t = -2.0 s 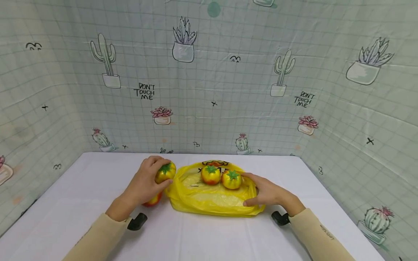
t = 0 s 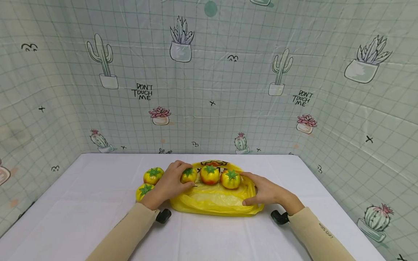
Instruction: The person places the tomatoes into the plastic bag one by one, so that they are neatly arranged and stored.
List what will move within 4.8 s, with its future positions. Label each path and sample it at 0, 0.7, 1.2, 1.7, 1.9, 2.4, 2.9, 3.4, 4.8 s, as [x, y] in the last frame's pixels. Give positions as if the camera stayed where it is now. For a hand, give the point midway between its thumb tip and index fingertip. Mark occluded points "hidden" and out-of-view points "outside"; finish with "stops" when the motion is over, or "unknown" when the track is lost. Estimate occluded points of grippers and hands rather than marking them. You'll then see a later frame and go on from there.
left hand: [195, 174] [197, 174] [198, 174] [198, 175] [198, 176] [194, 178] [187, 181] [176, 184] [163, 188]

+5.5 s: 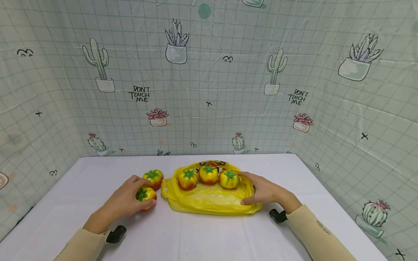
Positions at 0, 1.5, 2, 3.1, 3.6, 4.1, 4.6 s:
yellow-red tomato: [146, 198] [150, 198] [158, 196] [202, 188] [215, 189] [220, 190] [222, 192]
left hand: [157, 192] [160, 192] [169, 191] [210, 184] [223, 186] [227, 187] [228, 188]

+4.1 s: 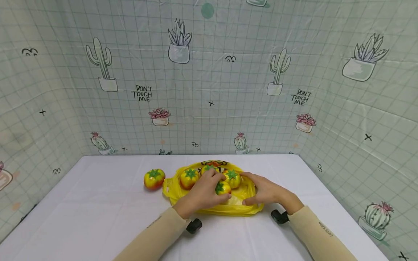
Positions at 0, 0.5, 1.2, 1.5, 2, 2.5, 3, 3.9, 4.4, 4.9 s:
left hand: [229, 187] [230, 188] [230, 188] [229, 188] [222, 188] [209, 188] [190, 182] [163, 172] [159, 172] [158, 174]

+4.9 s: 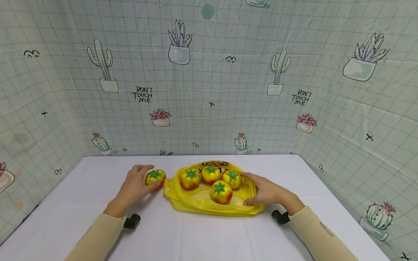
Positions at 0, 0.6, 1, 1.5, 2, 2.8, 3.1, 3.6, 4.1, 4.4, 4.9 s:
yellow-red tomato: [155, 179] [156, 179] [156, 179] [156, 179] [157, 176] [167, 174] [173, 175] [187, 180] [196, 184] [199, 187] [201, 189]
left hand: [159, 174] [160, 176] [160, 177] [160, 177] [161, 174] [170, 172] [176, 173] [190, 178] [200, 182] [203, 184] [204, 186]

